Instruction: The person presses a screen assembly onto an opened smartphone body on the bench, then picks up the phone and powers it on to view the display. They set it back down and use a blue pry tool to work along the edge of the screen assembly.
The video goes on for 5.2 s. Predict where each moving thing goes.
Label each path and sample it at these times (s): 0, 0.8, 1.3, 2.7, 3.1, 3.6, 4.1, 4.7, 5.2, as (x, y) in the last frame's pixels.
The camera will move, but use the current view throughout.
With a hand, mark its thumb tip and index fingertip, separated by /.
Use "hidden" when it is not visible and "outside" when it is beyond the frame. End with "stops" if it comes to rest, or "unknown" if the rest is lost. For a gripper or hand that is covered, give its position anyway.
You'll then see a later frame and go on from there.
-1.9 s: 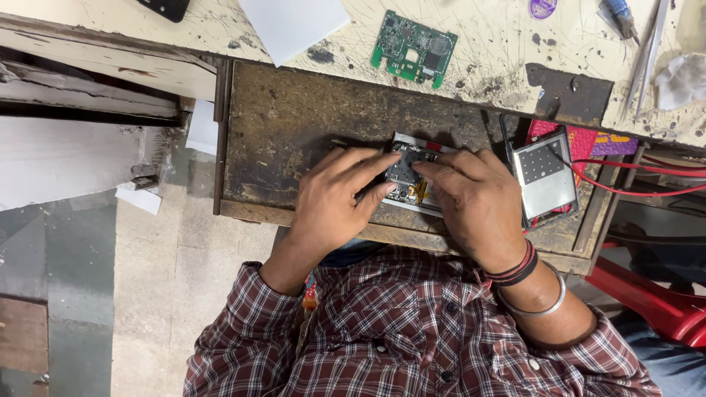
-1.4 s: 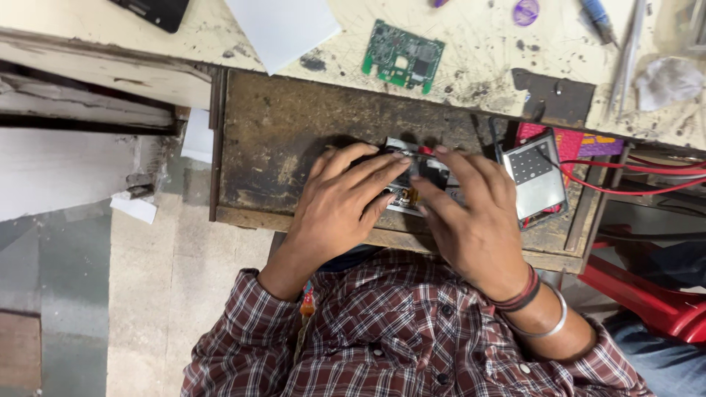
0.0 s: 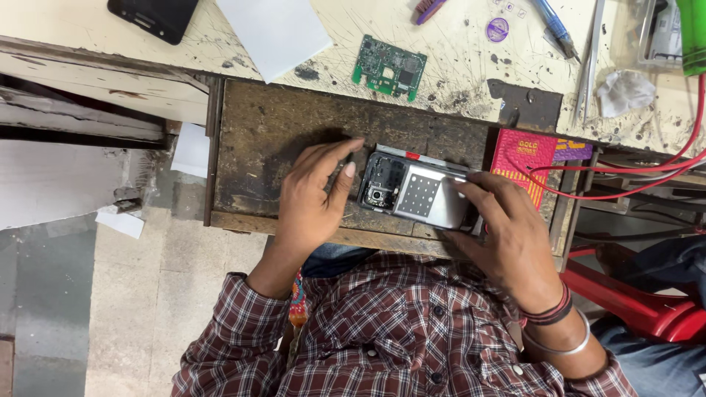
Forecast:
smartphone with black COMBO-labelled screen: (417, 192) (419, 190) (423, 190) (434, 189) stops
phone rear frame with silver plate: (424, 193) (424, 190) (427, 190) (436, 187) stops
small black motherboard cover: (387, 173) (396, 177) (399, 174) (405, 170) stops
left hand: (355, 163)/(359, 141) (384, 194)/(394, 167) (388, 200)/(393, 188) (399, 202)/(397, 179) stops
right hand: (454, 235)/(462, 183) (461, 232)/(453, 187) (457, 230)/(449, 191) (414, 227)/(412, 181) (422, 224)/(420, 179) (424, 220)/(414, 184) (432, 218)/(414, 185) (439, 221)/(416, 185) (442, 222)/(417, 184)

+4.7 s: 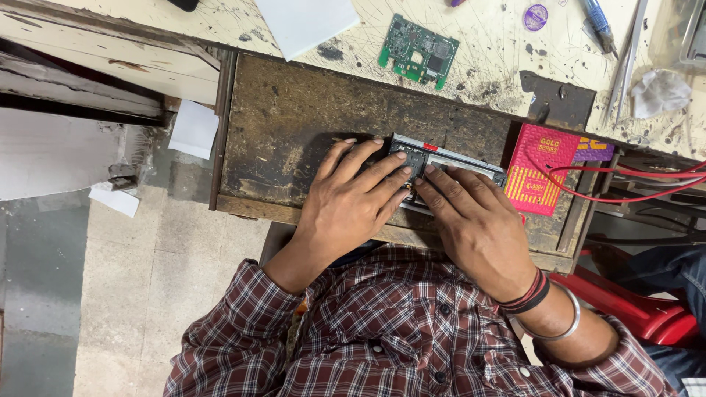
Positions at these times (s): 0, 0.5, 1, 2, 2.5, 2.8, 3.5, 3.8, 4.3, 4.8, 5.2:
phone rear frame with silver plate: (443, 180) (442, 180) (441, 181) (444, 177) (444, 177) (442, 176) (436, 172) (436, 171) (435, 173) (437, 173) (430, 175)
left hand: (404, 196)/(403, 173) (402, 195)/(401, 172) (399, 196)/(400, 174) (404, 190)/(401, 164) (404, 189)/(403, 166) (402, 188)/(401, 164) (398, 188)/(397, 165) (397, 189)/(396, 165) (395, 190)/(393, 165) (396, 191)/(403, 150) (397, 196)/(403, 140)
right hand: (441, 218)/(421, 178) (445, 218)/(421, 178) (430, 219)/(420, 178) (415, 212)/(416, 173) (406, 214)/(417, 175) (408, 211)/(415, 172) (423, 202)/(426, 165) (425, 207)/(412, 169) (423, 208)/(408, 170) (423, 207)/(410, 171) (413, 208)/(424, 151)

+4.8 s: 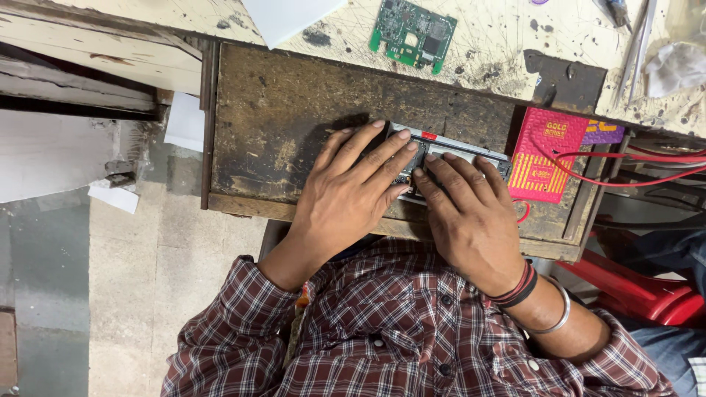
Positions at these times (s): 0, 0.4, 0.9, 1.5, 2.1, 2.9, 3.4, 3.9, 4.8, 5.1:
smartphone with black COMBO-labelled screen: (443, 172) (438, 173) (441, 173) (443, 175) (442, 174) (444, 177) (444, 189) (442, 191) (445, 187) (448, 186)
phone rear frame with silver plate: (446, 171) (438, 173) (441, 173) (441, 174) (440, 174) (444, 175) (444, 187) (442, 190) (445, 186) (448, 185)
left hand: (403, 190)/(409, 147) (404, 195)/(410, 136) (405, 192)/(408, 131) (408, 198)/(412, 135) (409, 206)/(412, 133) (392, 176)/(427, 157) (411, 179)/(436, 177) (405, 179)/(431, 181) (413, 186)/(439, 180) (409, 185)/(439, 181)
right hand: (431, 206)/(417, 170) (421, 207)/(432, 148) (420, 208)/(429, 147) (431, 204)/(454, 145) (430, 212)/(448, 151) (455, 211)/(447, 166) (475, 204)/(454, 172) (477, 209)/(451, 173) (473, 203)/(454, 175) (477, 202)/(463, 177)

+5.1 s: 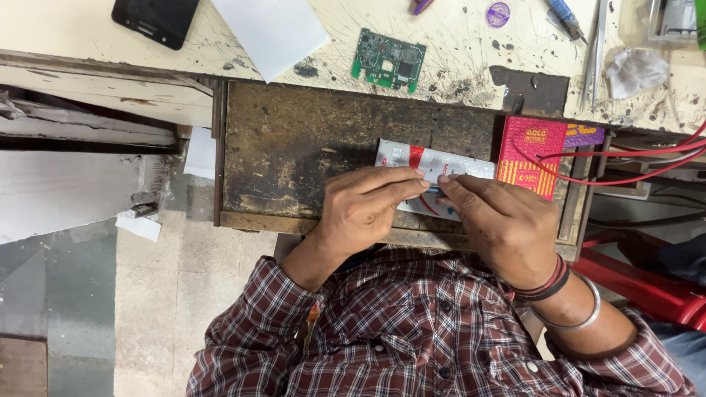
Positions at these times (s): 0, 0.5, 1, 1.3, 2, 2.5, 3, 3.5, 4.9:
smartphone with black COMBO-labelled screen: (432, 190) (436, 189) (445, 190) (450, 193) (453, 190) (453, 191) (456, 192) (461, 193) (474, 234)
phone rear frame with silver plate: (432, 189) (436, 188) (445, 189) (450, 192) (453, 189) (453, 190) (456, 191) (461, 192) (474, 231)
left hand: (398, 191)/(423, 185) (411, 191)/(431, 183) (407, 191)/(430, 184) (418, 193)/(441, 186) (416, 191)/(440, 184) (415, 191)/(440, 187) (416, 189)/(441, 184) (417, 190)/(442, 186) (446, 228)/(469, 219)
right hand: (461, 203)/(444, 179) (464, 200)/(444, 178) (484, 203)/(461, 178) (480, 205)/(460, 179) (485, 205)/(468, 181) (482, 208)/(464, 179) (492, 206)/(476, 181) (500, 205)/(486, 182) (498, 240)/(506, 221)

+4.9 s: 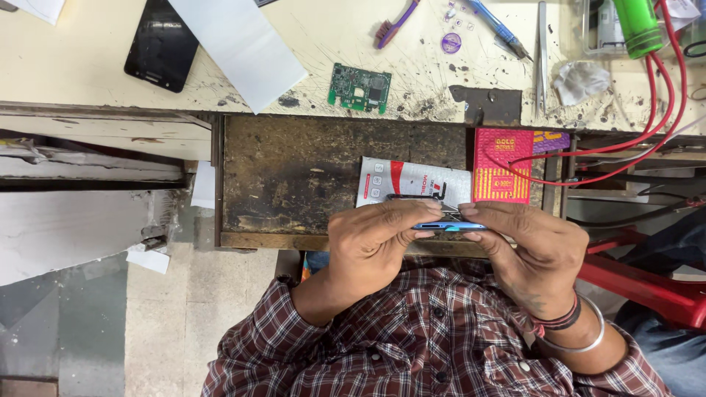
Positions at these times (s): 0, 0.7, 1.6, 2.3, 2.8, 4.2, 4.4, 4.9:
smartphone with black COMBO-labelled screen: (445, 224) (450, 225) (463, 212) (448, 210) (444, 205) (416, 205) (416, 206) (410, 206)
phone rear frame with silver plate: (445, 222) (450, 223) (463, 209) (448, 209) (444, 204) (416, 204) (416, 205) (410, 205)
left hand: (419, 221)/(436, 210) (436, 225)/(451, 215) (451, 230)/(454, 192) (418, 213)/(436, 191) (418, 205)/(429, 186) (388, 212)/(407, 200) (392, 208)/(408, 202) (396, 215)/(397, 191)
right hand: (470, 229)/(473, 210) (472, 229)/(474, 214) (495, 216)/(505, 205) (470, 215)/(467, 202) (466, 208)/(467, 199) (438, 215)/(425, 201) (444, 219)/(424, 204) (431, 217)/(424, 197)

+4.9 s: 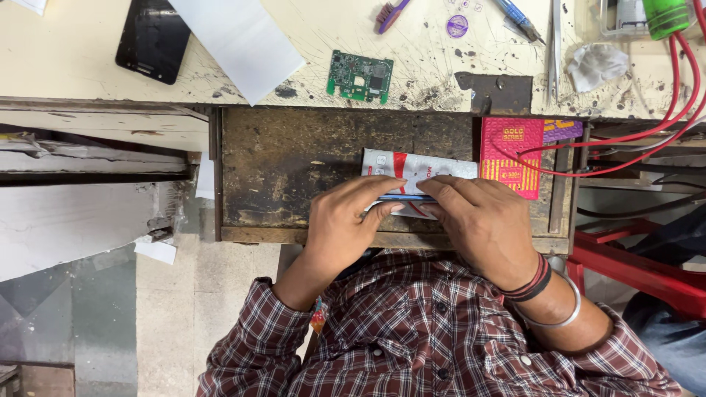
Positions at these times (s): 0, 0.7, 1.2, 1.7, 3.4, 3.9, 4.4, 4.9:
smartphone with black COMBO-labelled screen: (414, 197) (435, 238) (441, 246) (448, 248) (432, 185) (406, 183) (417, 224) (425, 251)
left hand: (399, 207)/(400, 182) (425, 236)/(457, 236) (408, 232)/(461, 235) (424, 235)/(466, 226) (409, 180)/(453, 165) (378, 164)/(431, 160) (384, 208)/(442, 202) (394, 236)/(445, 234)
right hand: (435, 209)/(428, 188) (447, 243)/(424, 211) (462, 235)/(472, 198) (472, 234)/(483, 195) (470, 159)/(478, 112) unknown

